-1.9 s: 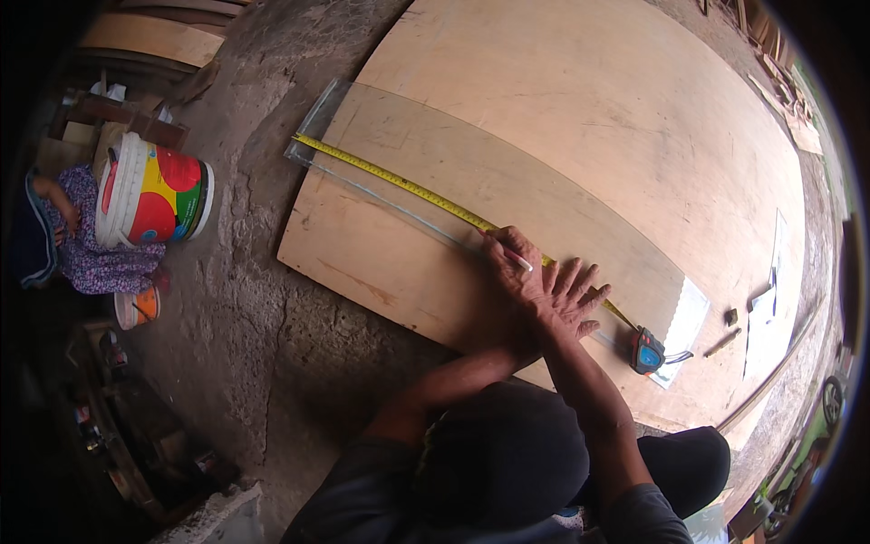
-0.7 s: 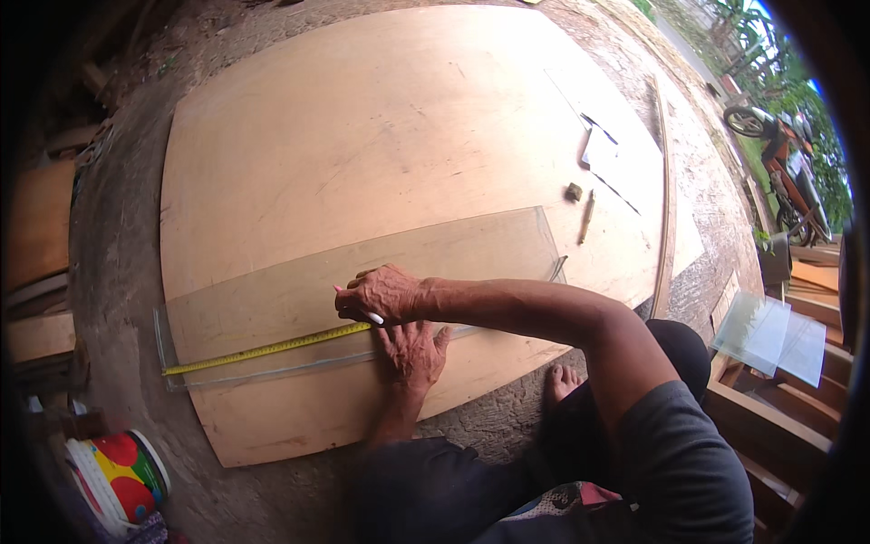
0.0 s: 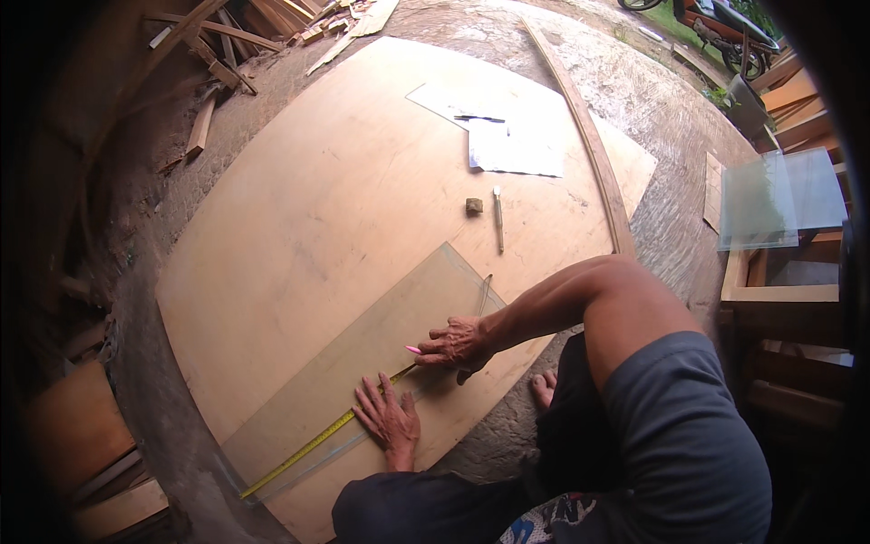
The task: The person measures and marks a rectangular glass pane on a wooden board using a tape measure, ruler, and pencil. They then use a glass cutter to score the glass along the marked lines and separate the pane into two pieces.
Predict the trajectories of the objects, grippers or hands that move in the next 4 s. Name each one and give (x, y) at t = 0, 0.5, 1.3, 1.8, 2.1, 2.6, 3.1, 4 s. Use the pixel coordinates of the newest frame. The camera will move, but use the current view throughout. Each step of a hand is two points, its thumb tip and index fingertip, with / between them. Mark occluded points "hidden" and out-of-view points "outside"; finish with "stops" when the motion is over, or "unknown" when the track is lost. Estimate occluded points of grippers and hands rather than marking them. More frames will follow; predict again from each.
blue and orange tape measure: (459, 360) (458, 360) (417, 397) (407, 394) (396, 392) (411, 360) (470, 305) (554, 219)
pink pen: (416, 351) (415, 353) (415, 393) (405, 393) (393, 385) (397, 351) (528, 174) (496, 344)
left hand: (408, 392)/(379, 375) (406, 393)/(378, 375) (260, 465)/(263, 455) (292, 426)/(300, 419) (358, 399)/(360, 392) (380, 397)/(383, 385) (297, 505)/(298, 500) (257, 500)/(247, 507)
right hand: (464, 380)/(418, 360) (457, 368)/(423, 363) (419, 412)/(396, 396) (408, 410)/(380, 388) (397, 404)/(370, 376) (400, 375)/(378, 343) (531, 199)/(519, 172) (500, 349)/(481, 337)

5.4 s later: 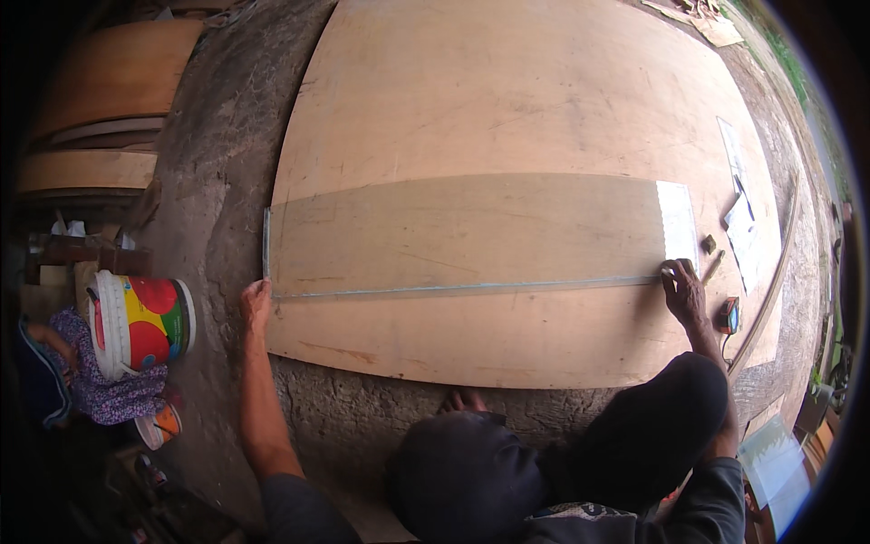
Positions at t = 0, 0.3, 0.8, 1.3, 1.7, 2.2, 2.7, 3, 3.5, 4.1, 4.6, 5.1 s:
pink pen: (667, 271) (666, 270) (670, 265) (653, 292) (635, 318) stops
long rectangular glass pane: (483, 234) (482, 232) (488, 233) (496, 218) (482, 221) stops
wooden-handled metal scraper: hidden hidden hidden hidden (673, 419) (665, 423) (665, 387) (665, 323) (557, 308) (535, 302) (520, 303) (556, 314)
left hand: (265, 276)/(264, 280) (267, 275)/(262, 278) (283, 292)/(265, 288) (461, 317)/(453, 290) (451, 311)/(440, 287) (445, 311)/(439, 285) (467, 317)/(459, 291) (470, 316)/(463, 293) stops
right hand: (665, 275)/(667, 264) (666, 275)/(667, 265) (669, 268)/(672, 254) (612, 333)/(608, 304) (673, 321)/(681, 301) (657, 426)/(659, 421) (602, 395)/(613, 390) (653, 343)/(646, 313) (561, 309)/(522, 296) (537, 297)/(505, 288) (519, 299)/(501, 287) (542, 307)/(522, 290)

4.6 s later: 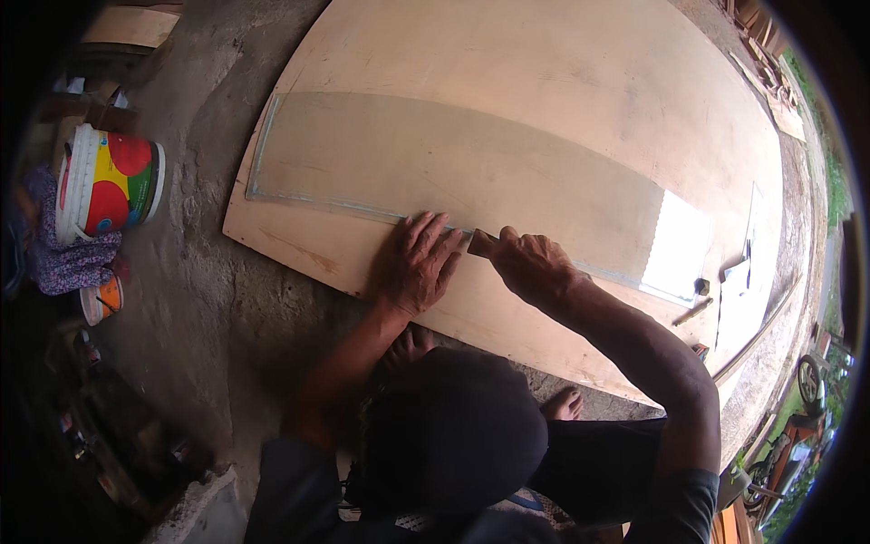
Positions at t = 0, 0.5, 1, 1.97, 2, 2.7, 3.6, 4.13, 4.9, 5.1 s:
wooden-handled metal scraper: (514, 258) (548, 284) (515, 279) (547, 269) (546, 270) (541, 260) (541, 260) (537, 259) (538, 262) (519, 254)
left hand: (459, 255)/(458, 231) (454, 254)/(458, 232) (481, 259)/(486, 263) unknown
right hand: (509, 256)/(495, 236) (531, 272)/(514, 247) (498, 285)/(493, 263) (519, 266)/(512, 251) (519, 266)/(512, 251) (516, 258)/(506, 244) (510, 258)/(505, 244) (505, 257)/(501, 243) (503, 258)/(500, 245) (487, 255)/(479, 239)

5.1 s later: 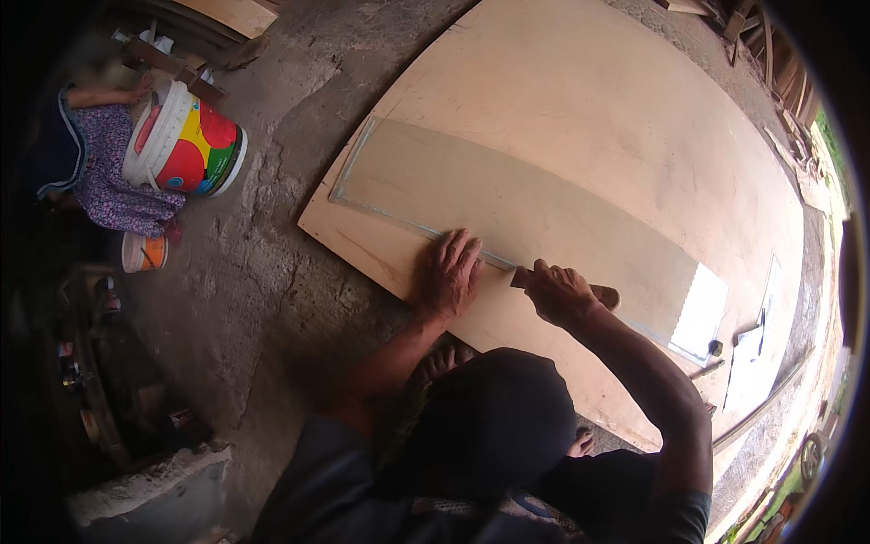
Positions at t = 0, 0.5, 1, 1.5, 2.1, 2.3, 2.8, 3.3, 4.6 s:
wooden-handled metal scraper: (564, 287) (616, 295) (588, 365) stops
left hand: (481, 264)/(476, 240) (483, 261)/(479, 237) (484, 260)/(479, 239) (483, 260)/(479, 239) (473, 260)/(470, 237) (472, 258)/(469, 236) (465, 257)/(464, 235) (459, 254)/(457, 233) (452, 254)/(450, 233)
right hand: (533, 291)/(528, 278) (598, 282)/(596, 273) (561, 335)/(561, 320) (562, 335)/(570, 327) (621, 254)/(630, 257) (644, 256)/(650, 259) (637, 248)/(641, 251) (646, 247)/(645, 248) (676, 260)/(673, 259)

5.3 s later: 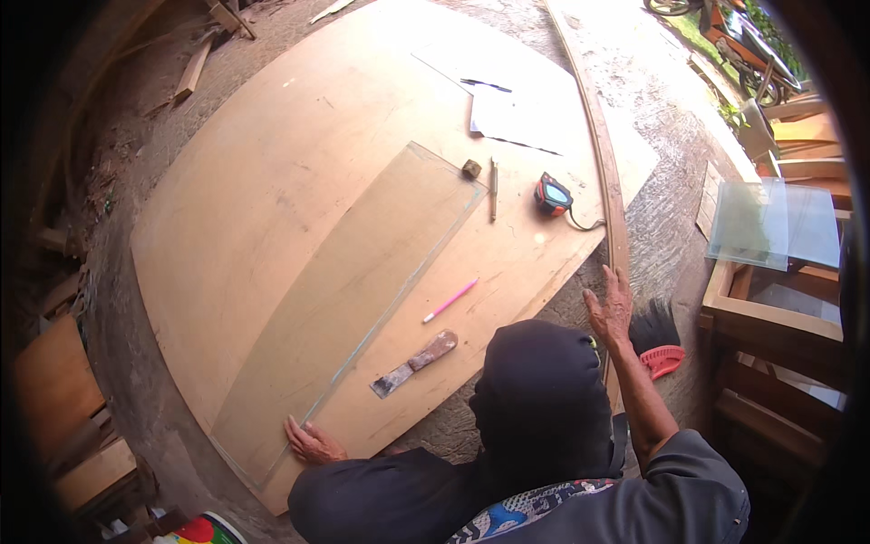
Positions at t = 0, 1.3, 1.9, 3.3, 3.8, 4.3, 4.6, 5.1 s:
long wooden straightedge: (609, 177) (576, 152) (350, 207) (235, 386) (234, 375) (201, 384) (207, 407) (230, 409)
left hand: (306, 423)/(289, 418) (219, 367)/(202, 341) (200, 307)/(197, 303) (209, 366)/(204, 352) (233, 388)/(225, 376) (277, 342)/(262, 329) (269, 351)/(266, 337) (282, 355)/(262, 342)
right hand: (589, 294)/(609, 267) (622, 284)/(588, 260) (558, 325)/(541, 307) (379, 381)/(377, 374) (380, 404)/(379, 364) (370, 424)/(368, 384) (367, 430)/(354, 404) (377, 454)/(373, 433)

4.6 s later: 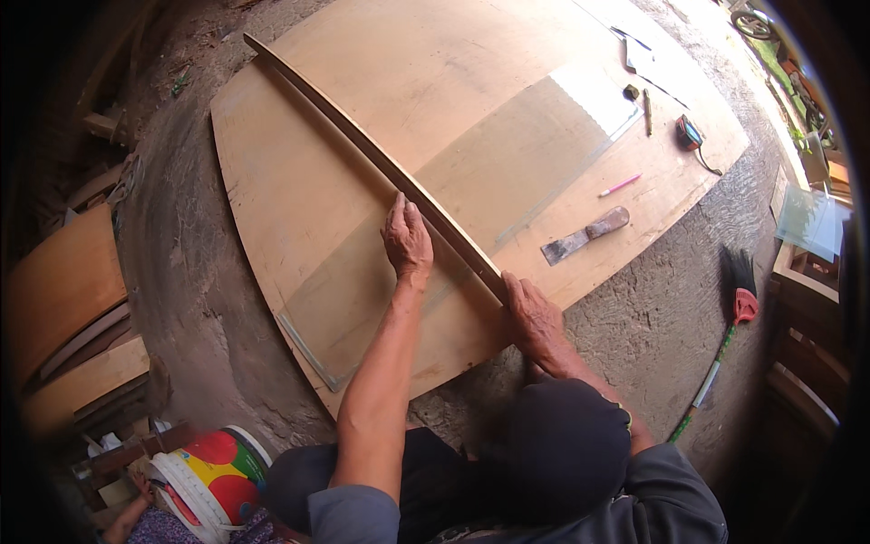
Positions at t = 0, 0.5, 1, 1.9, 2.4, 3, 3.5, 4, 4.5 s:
left hand: (412, 202)/(400, 193) (430, 207)/(395, 197) (444, 200)/(396, 184) (445, 210)/(397, 185) stops
right hand: (511, 310)/(508, 275) (520, 339)/(523, 312) (521, 335)/(531, 296) (519, 343)/(531, 299) (519, 340)/(531, 296) stops

